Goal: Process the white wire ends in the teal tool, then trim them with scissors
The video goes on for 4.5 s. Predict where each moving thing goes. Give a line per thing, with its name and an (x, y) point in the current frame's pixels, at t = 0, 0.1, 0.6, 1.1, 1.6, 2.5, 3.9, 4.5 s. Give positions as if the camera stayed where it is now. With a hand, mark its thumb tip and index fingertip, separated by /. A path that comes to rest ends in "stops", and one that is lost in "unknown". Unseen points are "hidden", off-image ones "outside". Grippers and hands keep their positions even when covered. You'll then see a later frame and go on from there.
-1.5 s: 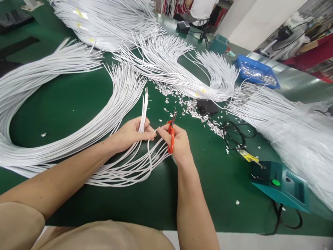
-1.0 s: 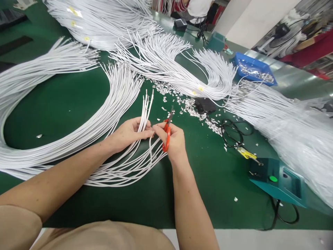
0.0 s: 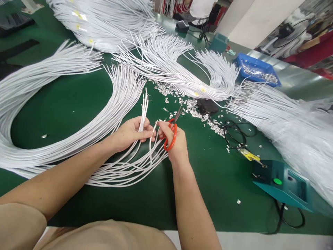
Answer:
red-handled scissors: (172, 129) (170, 131) (161, 138) (159, 137) (158, 136) (166, 132) (167, 131) (157, 136)
left hand: (156, 133)/(145, 128) (157, 136)/(148, 131) (154, 129)/(145, 124) (154, 130)/(145, 125) (152, 128)/(144, 126) (155, 134)/(145, 128) (154, 131)/(145, 128) (152, 127)/(144, 125)
right hand: (160, 122)/(157, 127) (157, 124)/(155, 130) (157, 134)/(161, 138) (158, 135)/(160, 139) (158, 135)/(160, 141) (155, 129)/(153, 128) (156, 127)/(155, 127) (156, 134)/(161, 142)

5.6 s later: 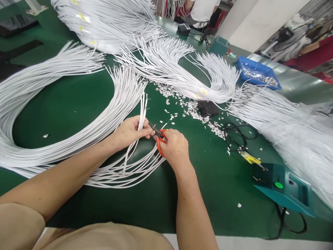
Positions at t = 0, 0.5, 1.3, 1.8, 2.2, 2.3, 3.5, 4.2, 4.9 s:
red-handled scissors: (159, 138) (167, 141) (170, 134) (177, 134) (181, 133) (180, 132) (164, 138) stops
small bunch of white wires: (140, 128) (142, 130) (140, 129) (144, 129) (145, 133) (146, 135) (142, 130) stops
left hand: (155, 131)/(146, 128) (155, 133)/(145, 132) (155, 134)/(144, 129) (155, 129)/(153, 129) (158, 138)/(153, 133) (159, 140)/(153, 135) (156, 134)/(159, 122) (155, 133)/(157, 117) (157, 133)/(154, 129)
right hand: (158, 136)/(162, 141) (157, 136)/(161, 141) (159, 131)/(159, 132) (168, 125)/(167, 126) (172, 121)/(166, 126) (171, 121)/(165, 133) (160, 135)/(164, 141) (164, 134)/(169, 142) (156, 136)/(166, 145)

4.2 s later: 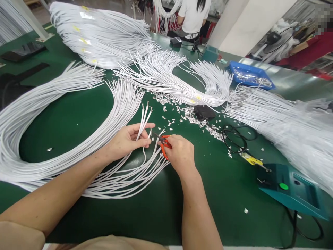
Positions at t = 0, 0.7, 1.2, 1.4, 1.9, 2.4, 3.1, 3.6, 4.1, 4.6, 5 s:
red-handled scissors: (162, 142) (161, 145) (160, 143) (174, 140) (173, 140) (171, 142) (161, 142) (161, 141) (171, 140) (195, 139) (178, 140)
small bunch of white wires: (138, 138) (139, 137) (139, 136) (141, 139) (142, 141) (142, 139) (140, 136) (139, 136) (141, 138) (144, 139) (147, 145)
left hand: (152, 140)/(154, 124) (153, 140)/(151, 136) (151, 136)/(151, 138) (153, 138)/(153, 141) (155, 142)/(154, 142) (152, 136)/(155, 125) (150, 134)/(154, 127) (152, 136)/(153, 126) (153, 140)/(155, 127) (154, 138)/(156, 135) (158, 148)/(158, 143)
right hand: (162, 140)/(167, 148) (154, 143)/(164, 151) (155, 141)/(160, 147) (160, 137)/(159, 137) (157, 137)/(158, 140) (162, 133)/(163, 139) (159, 140)/(162, 144) (160, 139)/(163, 142) (158, 133)/(157, 137) (187, 126)/(185, 128) (168, 130)/(166, 135)

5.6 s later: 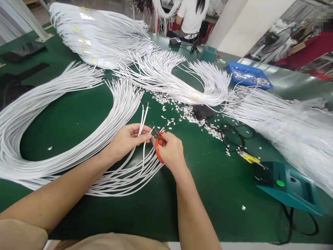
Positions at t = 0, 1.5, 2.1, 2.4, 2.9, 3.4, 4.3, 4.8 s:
red-handled scissors: (158, 142) (170, 138) (166, 139) (187, 136) (174, 138) (163, 143) (157, 142) (170, 139)
small bunch of white wires: (139, 137) (141, 139) (141, 139) (147, 141) (146, 145) (139, 140) (136, 141) (140, 143)
left hand: (152, 136)/(151, 130) (154, 139)/(153, 131) (154, 141)/(151, 131) (153, 137)/(154, 136) (157, 149)/(147, 146) (154, 138)/(152, 132) (151, 133)/(150, 135) (154, 138)/(151, 145)
right hand: (156, 139)/(160, 146) (157, 134)/(156, 137) (154, 132)/(153, 135) (178, 125)/(177, 125) (162, 131)/(163, 139) (154, 136)/(155, 139) (155, 140)/(158, 145) (156, 135)/(154, 135)

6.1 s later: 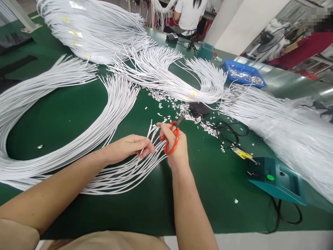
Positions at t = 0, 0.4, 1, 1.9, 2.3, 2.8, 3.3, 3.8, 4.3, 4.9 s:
red-handled scissors: (172, 135) (165, 135) (154, 140) (153, 139) (152, 139) (165, 137) (164, 135) (164, 136) (164, 136) (158, 136)
small bunch of white wires: (142, 149) (144, 149) (140, 146) (133, 146) (134, 144) (136, 147) (138, 145) (135, 146) (133, 147) (132, 147)
left hand: (151, 140)/(154, 154) (152, 140)/(152, 137) (149, 135)/(148, 131) (146, 132)/(145, 131) (144, 130)/(146, 131) (149, 134)/(141, 145) (149, 133)/(147, 137) (148, 131)/(141, 143) (149, 133)/(147, 139) (145, 131)/(145, 132)
right hand: (163, 124)/(160, 131) (150, 130)/(151, 134) (150, 137)/(156, 144) (153, 137)/(154, 142) (151, 137)/(153, 142) (151, 132)/(147, 131) (151, 130)/(150, 132) (150, 130)/(148, 130) (152, 131)/(149, 132) (150, 131)/(147, 133)

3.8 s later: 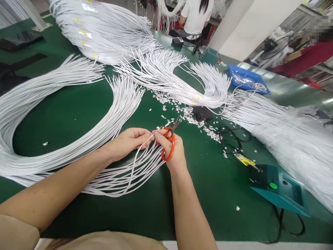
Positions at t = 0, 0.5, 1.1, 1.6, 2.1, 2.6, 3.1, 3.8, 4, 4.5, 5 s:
red-handled scissors: (169, 140) (169, 139) (163, 139) (155, 141) (155, 141) (156, 141) (171, 140) (172, 139) (174, 138) (156, 139) (156, 138)
small bunch of white wires: (139, 148) (137, 149) (136, 148) (128, 150) (128, 149) (121, 152) (127, 151) (131, 146) stops
left hand: (153, 134)/(146, 145) (154, 136)/(152, 142) (150, 133)/(150, 134) (150, 130)/(149, 137) (150, 134)/(148, 130) (149, 131)/(148, 138) (153, 135)/(149, 144) (150, 130)/(147, 131) (150, 131)/(149, 131) (148, 130)/(152, 118) (148, 130)/(151, 120)
right hand: (156, 133)/(153, 133) (157, 134)/(154, 134) (154, 134)/(152, 135) (154, 141)/(157, 146) (155, 139)/(157, 144) (155, 140)/(157, 145) (157, 135)/(155, 132) (162, 131)/(160, 136) (166, 128)/(163, 129) (158, 138)/(157, 140) (158, 136)/(160, 142)

